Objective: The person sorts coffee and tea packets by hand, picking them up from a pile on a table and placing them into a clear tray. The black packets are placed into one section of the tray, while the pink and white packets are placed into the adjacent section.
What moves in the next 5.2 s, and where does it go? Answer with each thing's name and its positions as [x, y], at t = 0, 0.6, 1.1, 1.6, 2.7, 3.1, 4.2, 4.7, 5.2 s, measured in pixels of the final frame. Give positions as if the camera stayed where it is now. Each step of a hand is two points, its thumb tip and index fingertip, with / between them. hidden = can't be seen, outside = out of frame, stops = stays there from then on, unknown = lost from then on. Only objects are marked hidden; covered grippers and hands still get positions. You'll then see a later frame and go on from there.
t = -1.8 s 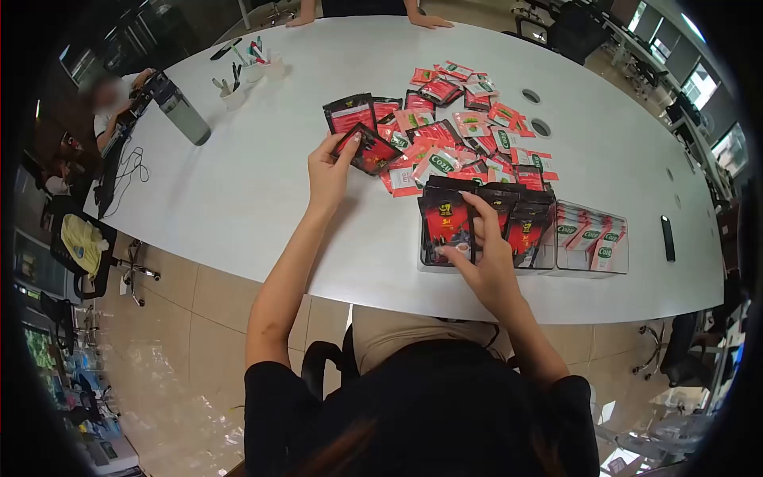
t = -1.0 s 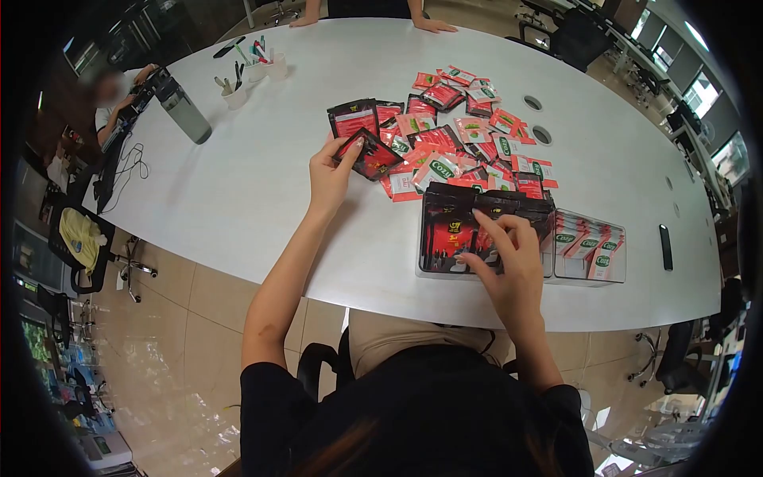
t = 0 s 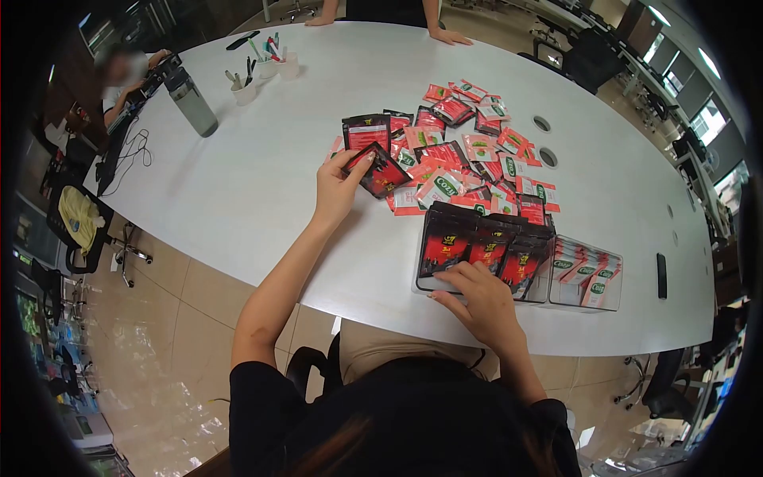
black and red coffee packet: [379, 171] [377, 173] [524, 253] [490, 265] [491, 252] hidden hidden hidden hidden
black and red coffee packet: [367, 134] [347, 128] [387, 226] [375, 223] [380, 223] [451, 311] [485, 257] stops
left hand: [368, 157]/[372, 155] [349, 158]/[356, 154] [402, 268]/[400, 240] [389, 248]/[390, 236] [395, 250]/[392, 234] [435, 311]/[419, 282] [451, 298]/[461, 283] [486, 322]/[480, 274] [480, 321]/[482, 265]
right hand: [433, 298]/[444, 279] [446, 286]/[454, 264] [530, 263]/[548, 248] [494, 272]/[503, 248] [449, 315]/[452, 279] [475, 293]/[484, 257] [485, 308]/[500, 293] [486, 307]/[496, 273] [483, 303]/[498, 269]

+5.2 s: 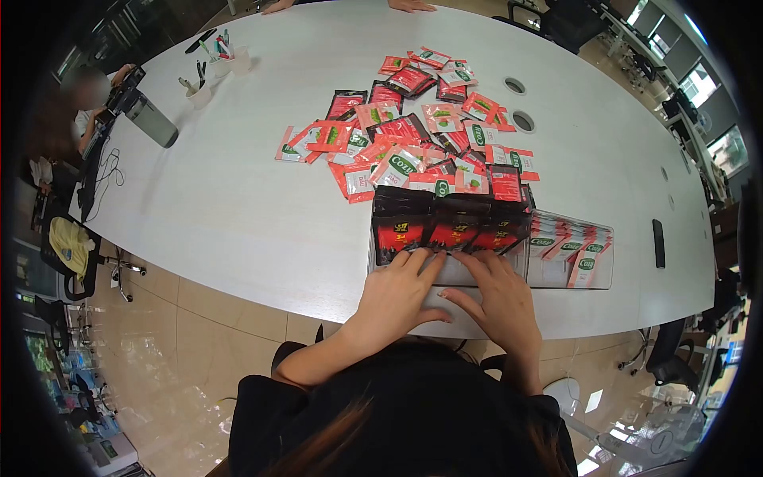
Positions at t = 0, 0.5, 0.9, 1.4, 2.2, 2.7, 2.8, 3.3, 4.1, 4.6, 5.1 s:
pink and white tea packet: hidden hidden hidden hidden [329, 136] [321, 138] [319, 137] [372, 165] [340, 143] [406, 241] [509, 301]
pink and white tea packet: [330, 136] [330, 136] [330, 136] [330, 136] [323, 135] [316, 138] [314, 137] [368, 167] [323, 151] [368, 240] [448, 320]
pink and white tea packet: hidden hidden hidden hidden hidden hidden hidden hidden [306, 155] [334, 241] [438, 330]
left hand: [446, 313]/[443, 252] [444, 307]/[444, 254] [448, 306]/[447, 258] [445, 307]/[445, 259] [313, 159]/[332, 128] [306, 158]/[315, 128] [303, 158]/[312, 127] [348, 189]/[367, 155] [318, 169]/[313, 152] [381, 266]/[366, 231] [456, 321]/[465, 299]
right hand: [445, 295]/[462, 255] [450, 291]/[466, 257] [451, 294]/[462, 256] [450, 293]/[459, 259] [442, 297]/[450, 265] [445, 293]/[451, 265] [447, 293]/[451, 266] [445, 294]/[452, 265] [448, 294]/[452, 266] [455, 309]/[471, 276] [514, 302]/[530, 288]

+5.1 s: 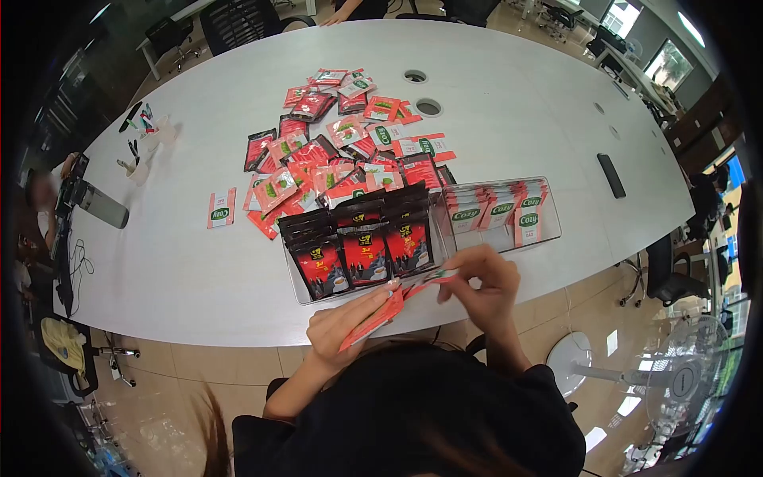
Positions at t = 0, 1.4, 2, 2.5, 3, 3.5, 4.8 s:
pink and white tea packet: [429, 280] [471, 235] hidden hidden hidden hidden hidden
pink and white tea packet: [379, 315] [410, 305] [406, 310] [364, 348] [357, 412] [301, 399] [305, 334]
pink and white tea packet: [367, 326] [407, 311] [401, 315] [350, 346] [352, 394] [303, 392] [256, 304]
left hand: [385, 314]/[381, 291] [405, 306]/[413, 287] [414, 316]/[407, 301] [371, 353]/[358, 334] [370, 408]/[371, 392] [311, 405]/[327, 396] [244, 310]/[277, 311]
right hand: [437, 280]/[445, 262] [464, 262]/[467, 250] [462, 248]/[464, 241] [366, 347]/[364, 337] [353, 401]/[358, 398] [302, 382]/[294, 375] [317, 332]/[307, 322]

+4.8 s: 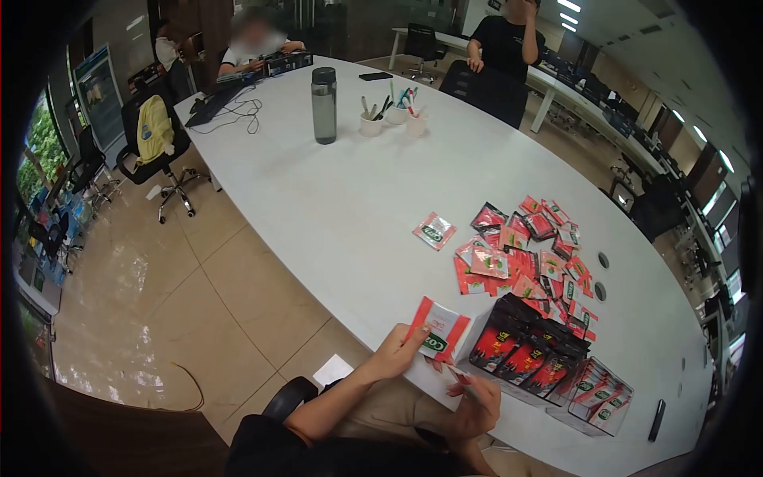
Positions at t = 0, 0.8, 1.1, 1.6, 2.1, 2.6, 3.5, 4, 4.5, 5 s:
pink and white tea packet: [469, 384] [628, 418] [624, 413] [607, 409] [598, 401] [589, 391] [541, 381] [536, 386] [579, 381] [556, 381]
pink and white tea packet: [438, 330] [478, 371] [474, 368] [423, 335] [444, 358] [495, 400] stops
clear tray of black coffee packets: [525, 354] [527, 354] [519, 346] [472, 322] [455, 313] stops
clear tray of pink tea packets: [595, 398] [593, 397] [590, 391] [560, 380] [547, 373] stops
left hand: [428, 326]/[442, 348] [466, 376]/[482, 356] [463, 370]/[474, 351] [412, 333]/[418, 321] [430, 368]/[439, 346] [490, 391]/[496, 386] [489, 392]/[496, 386] [491, 393]/[501, 383] [489, 392]/[496, 384] [491, 390]/[494, 384]
right hand: [465, 388]/[470, 376] [630, 424]/[632, 413] [629, 414]/[626, 402] [611, 409]/[607, 400] [601, 407]/[607, 393] [589, 394]/[602, 385] [558, 380]/[566, 377] [544, 390]/[557, 382] [598, 394]/[599, 387] [568, 389]/[578, 372]

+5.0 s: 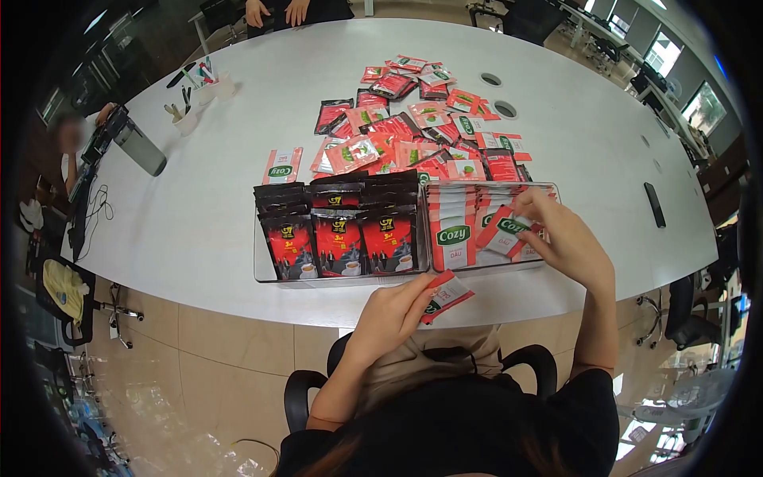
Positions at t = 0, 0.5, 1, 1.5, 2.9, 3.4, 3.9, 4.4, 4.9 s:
pink and white tea packet: [445, 296] [445, 295] [443, 296] [444, 296] [459, 307] [549, 233] [533, 236] [533, 237] [529, 231]
left hand: [431, 290]/[433, 280] [431, 294]/[437, 276] [432, 295]/[436, 279] [432, 294]/[436, 278] [446, 322]/[434, 283] unknown
right hand: [526, 234]/[523, 210] [468, 285]/[460, 265] [472, 276]/[460, 247] [517, 269]/[516, 257] [482, 307]/[471, 273] [570, 233]/[567, 212] [533, 272]/[528, 255] [517, 268]/[520, 249] [506, 270]/[506, 259]

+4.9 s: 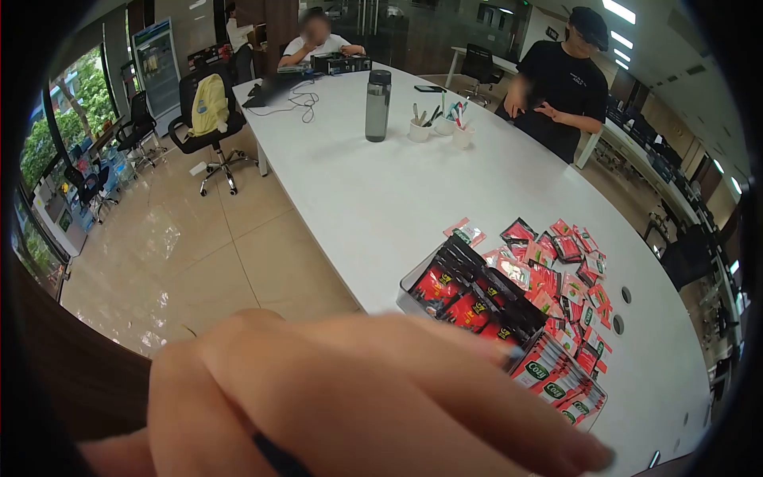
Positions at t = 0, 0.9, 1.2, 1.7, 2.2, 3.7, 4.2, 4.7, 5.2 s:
left hand: outside outside/[516, 454] [270, 467]/[252, 436] [269, 448]/[254, 401] [502, 399]/[523, 386] stops
right hand: [543, 419]/[547, 413] [531, 424]/[543, 411] [544, 416]/[545, 408] [544, 413]/[546, 407] [515, 413]/[529, 406] [598, 348]/[604, 324] [601, 323]/[599, 293] [601, 334]/[599, 310] [581, 341]/[591, 326]

